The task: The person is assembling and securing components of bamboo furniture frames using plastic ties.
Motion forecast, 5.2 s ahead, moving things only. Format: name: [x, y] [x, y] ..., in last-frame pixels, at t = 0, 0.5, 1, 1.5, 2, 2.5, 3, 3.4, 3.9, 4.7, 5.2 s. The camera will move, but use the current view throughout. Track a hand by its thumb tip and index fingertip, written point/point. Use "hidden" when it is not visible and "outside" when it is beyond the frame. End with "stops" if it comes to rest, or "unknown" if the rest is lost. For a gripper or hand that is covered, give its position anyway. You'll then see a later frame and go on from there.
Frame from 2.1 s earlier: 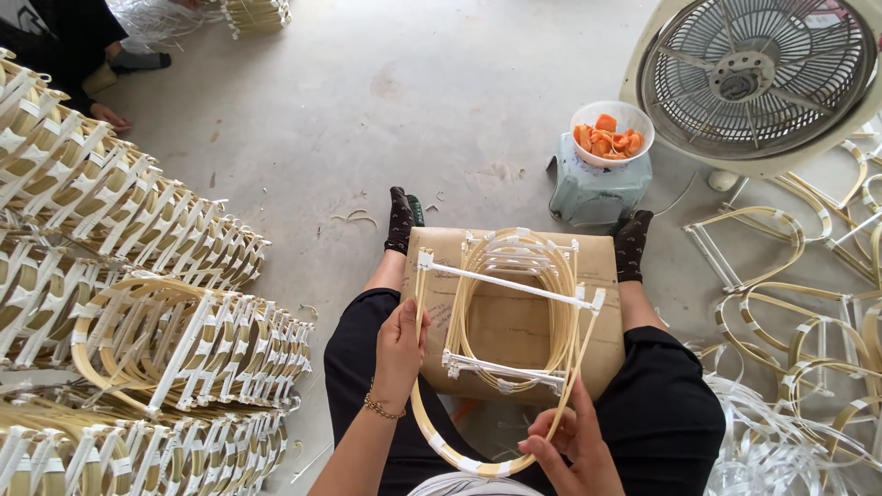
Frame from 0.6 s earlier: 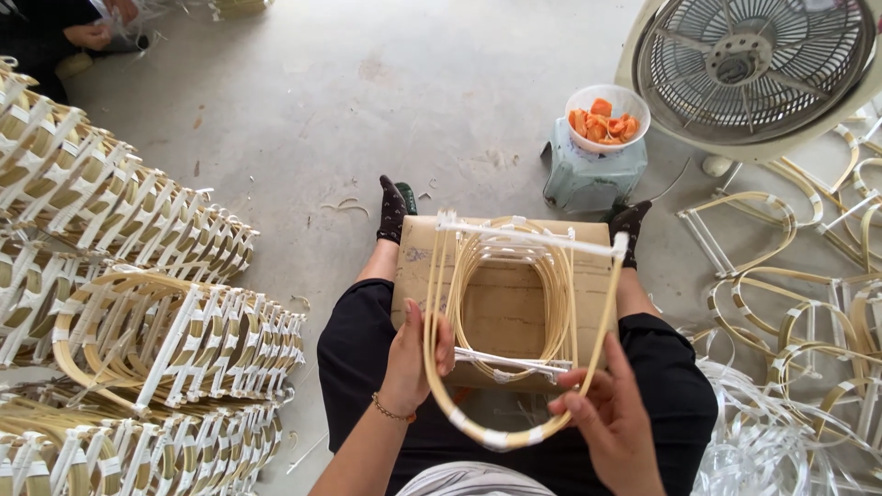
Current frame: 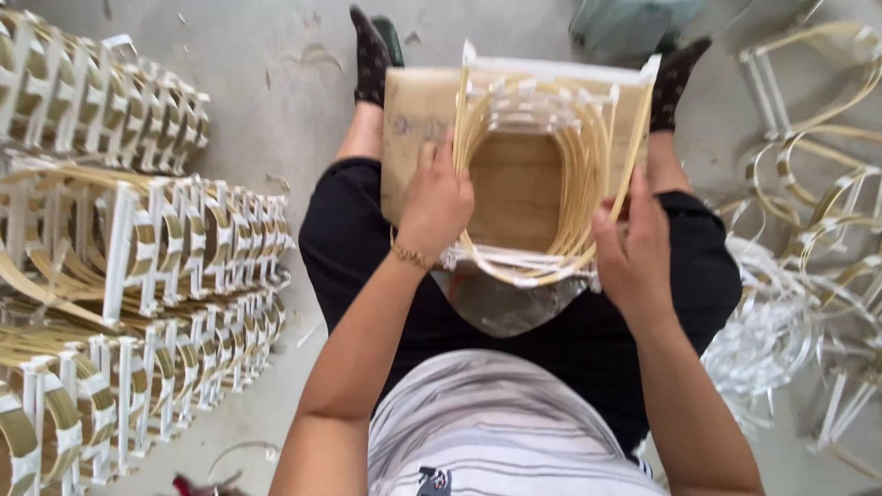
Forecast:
U-shaped bamboo frame with white crossbar: [547, 168] [543, 166] [538, 162] [538, 157] [539, 153] [521, 155] hidden hidden hidden hidden hidden
white plastic tie strip: hidden hidden hidden hidden hidden hidden hidden hidden hidden [599, 315] [492, 331]
bundle of white plastic strips: [761, 324] [761, 324] [761, 324] [761, 324] [761, 324] [761, 324] [761, 324] outside outside stops
left hand: [462, 174]/[449, 128] [462, 168]/[444, 124] [459, 164]/[441, 127] [460, 158]/[443, 130] [458, 157]/[443, 129] [454, 151]/[444, 132] [327, 223]/[298, 211] [324, 215]/[295, 207] [333, 213]/[305, 204] [351, 245]/[339, 227] [362, 250]/[368, 256]
right hand: [599, 217]/[636, 163] [593, 208]/[627, 162] [590, 202]/[622, 154] [589, 199]/[617, 152] [585, 195]/[610, 148] [622, 202]/[653, 163] [630, 349]/[630, 335] [791, 366]/[837, 363] [702, 362]/[697, 358] [599, 381]/[582, 372] unknown

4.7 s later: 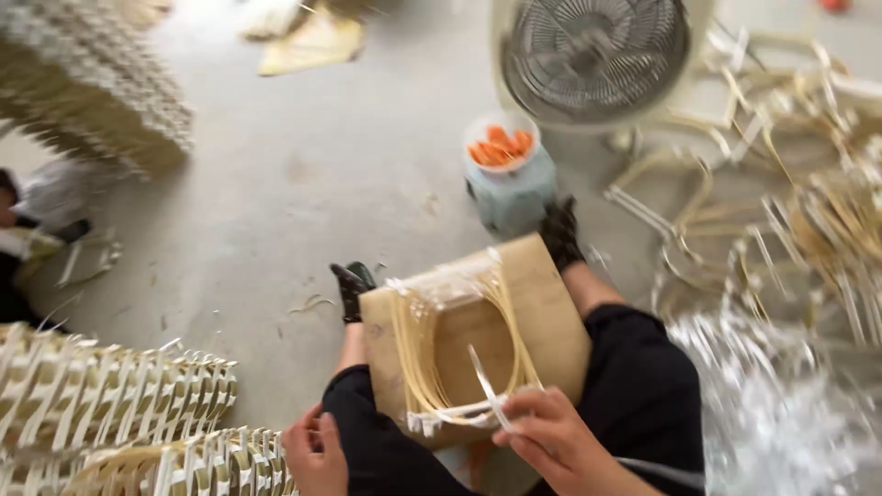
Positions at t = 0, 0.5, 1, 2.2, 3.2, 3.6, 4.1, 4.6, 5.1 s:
stack of U-shaped bamboo frames: [462, 347] [462, 347] [462, 347] [447, 356] [431, 372] [431, 367] [443, 361] [437, 336] [444, 315]
white plastic tie strip: [489, 390] [422, 432] [530, 378] [559, 381] [624, 495] outside [522, 330] [506, 309] [494, 303]
left hand: [333, 417]/[321, 406] [314, 404]/[323, 409] [375, 437]/[381, 435] [454, 322]/[453, 331] [510, 337]/[520, 343] [511, 337]/[515, 346] [442, 345]/[439, 339] [420, 328]/[421, 329] [409, 310]/[406, 304]

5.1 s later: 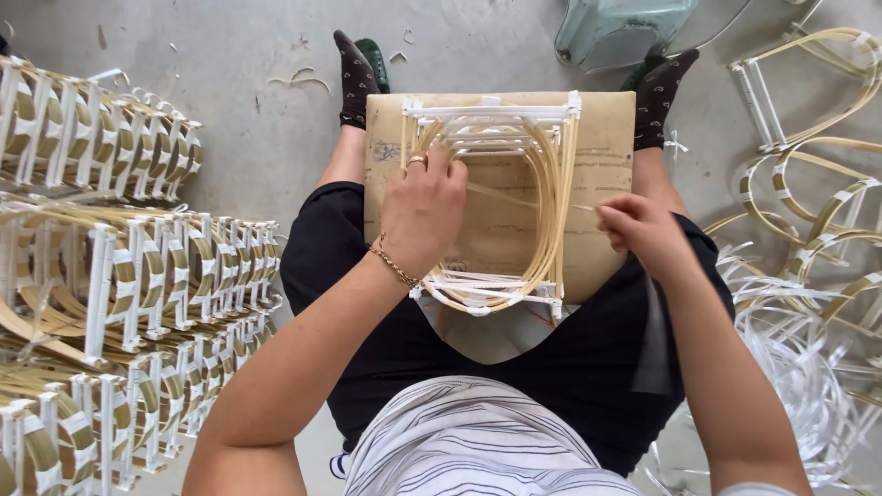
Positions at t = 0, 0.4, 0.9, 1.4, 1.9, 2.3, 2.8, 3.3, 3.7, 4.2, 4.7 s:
white plastic tie strip: [551, 207] [549, 211] [571, 176] [558, 212] [562, 198] [573, 196] [575, 201] [594, 171] [594, 201] [575, 226] [589, 218]
left hand: [450, 188]/[448, 178] [426, 170]/[425, 154] [509, 203]/[512, 192] [565, 172]/[547, 219] [524, 173]/[528, 184] [563, 152]/[568, 161] [569, 161]/[567, 175] [586, 187]/[591, 179] [586, 188]/[602, 183] [567, 212]/[570, 203] [567, 205]/[568, 191]
right hand: [605, 210]/[598, 208] [670, 224]/[662, 215] [594, 198]/[583, 190] [557, 235]/[542, 227] [604, 216]/[606, 210] [646, 189]/[623, 195] [646, 171]/[652, 201] [606, 184]/[594, 172] [585, 209]/[578, 204] [590, 227]/[580, 216] [577, 205]/[591, 195]

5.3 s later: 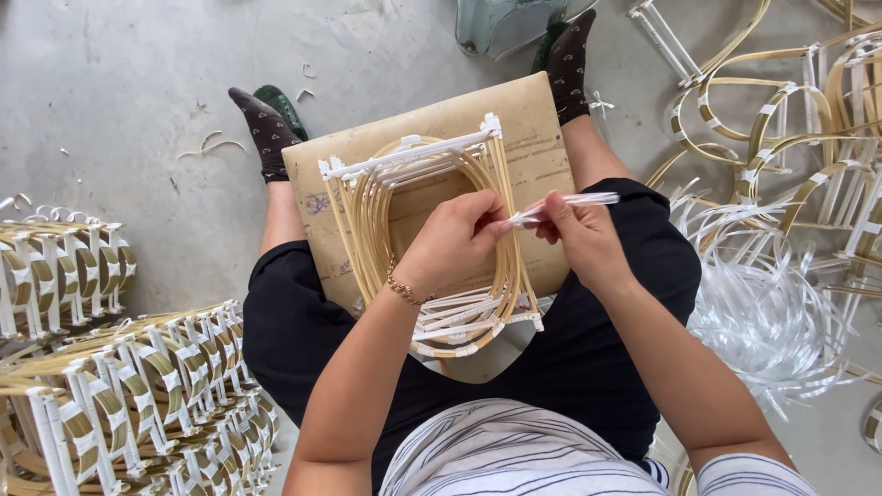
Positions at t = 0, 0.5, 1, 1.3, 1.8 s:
stack of U-shaped bamboo frames: [430, 237] [421, 226] [423, 238] [423, 238] [411, 270]
white plastic tie strip: [537, 212] [523, 211] [512, 207] stops
white plastic tie strip: hidden hidden [719, 249] [696, 172] [428, 251]
left hand: [510, 225]/[496, 224] [486, 217]/[477, 214] [414, 235]/[403, 234] [280, 238]/[293, 245] [378, 249]/[390, 263]
right hand: [551, 197]/[527, 218] [627, 190]/[601, 193] [711, 249]/[713, 259] [691, 187]/[682, 190] [430, 255]/[441, 250]

